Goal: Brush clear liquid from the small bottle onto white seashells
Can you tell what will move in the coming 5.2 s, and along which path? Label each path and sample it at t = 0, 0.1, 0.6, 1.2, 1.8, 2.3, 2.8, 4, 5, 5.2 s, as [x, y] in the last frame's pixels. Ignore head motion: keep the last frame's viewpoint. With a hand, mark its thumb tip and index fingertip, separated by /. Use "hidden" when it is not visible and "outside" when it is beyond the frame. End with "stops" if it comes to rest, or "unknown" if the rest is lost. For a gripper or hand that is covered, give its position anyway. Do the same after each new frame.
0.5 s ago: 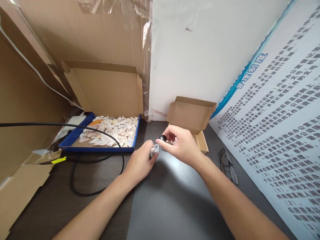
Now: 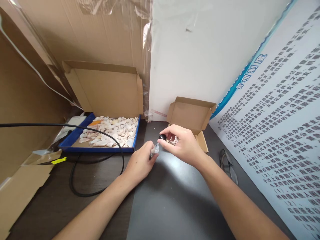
small clear bottle: [155, 151] [155, 151] [156, 150] [155, 150] [154, 144] stops
black bottle cap with brush: [162, 138] [163, 138] [165, 136] [169, 132] [173, 129] [190, 150] [187, 161] [180, 165] stops
white seashell: hidden hidden hidden [151, 150] [148, 144] [150, 158] [157, 164] [162, 173] stops
left hand: [156, 154]/[154, 153] [156, 154]/[153, 153] [156, 154]/[154, 154] [155, 155]/[153, 152] [155, 147]/[152, 144] [156, 156]/[149, 162] [159, 166]/[155, 169] [166, 174]/[161, 174] [167, 174]/[165, 172] [167, 175]/[165, 173]
right hand: [161, 140]/[161, 139] [161, 140]/[162, 139] [163, 137]/[167, 137] [167, 134]/[171, 134] [172, 130]/[174, 130] [190, 146]/[192, 146] [190, 157]/[191, 158] [180, 167]/[181, 165] [180, 170]/[180, 167] [180, 170]/[179, 167]

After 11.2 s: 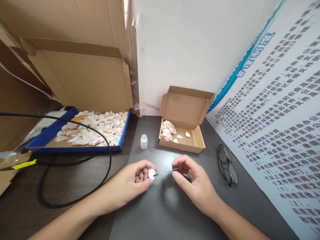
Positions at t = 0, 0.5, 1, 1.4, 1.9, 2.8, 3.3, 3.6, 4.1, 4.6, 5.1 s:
left hand: [157, 180]/[156, 173] [157, 178]/[157, 173] [157, 178]/[157, 173] [157, 179]/[157, 173] [155, 180]/[155, 172] [157, 179]/[157, 173] [157, 179]/[156, 173] [156, 181]/[157, 174] [156, 186]/[159, 180] stops

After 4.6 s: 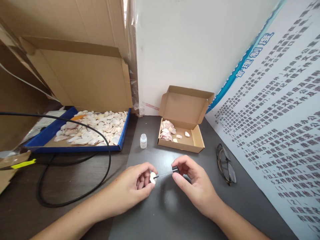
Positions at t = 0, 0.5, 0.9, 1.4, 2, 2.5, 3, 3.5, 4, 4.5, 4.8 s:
right hand: [174, 174]/[172, 170] [174, 175]/[172, 171] [172, 178]/[170, 172] [170, 182]/[168, 175] [175, 175]/[173, 172] stops

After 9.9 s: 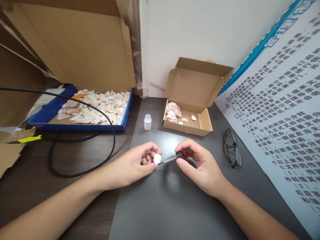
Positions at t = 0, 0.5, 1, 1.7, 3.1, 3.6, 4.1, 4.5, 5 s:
black bottle cap with brush: [177, 155] [177, 154] [177, 154] [175, 155] [178, 152] [180, 152] [164, 112] [159, 111] [159, 113]
right hand: [178, 160]/[177, 156] [178, 158]/[176, 153] [177, 160]/[176, 155] [175, 161]/[174, 154] [178, 157]/[179, 153] [178, 154]/[179, 152] [165, 108]/[168, 112] [161, 108]/[163, 111] [160, 110]/[163, 114]

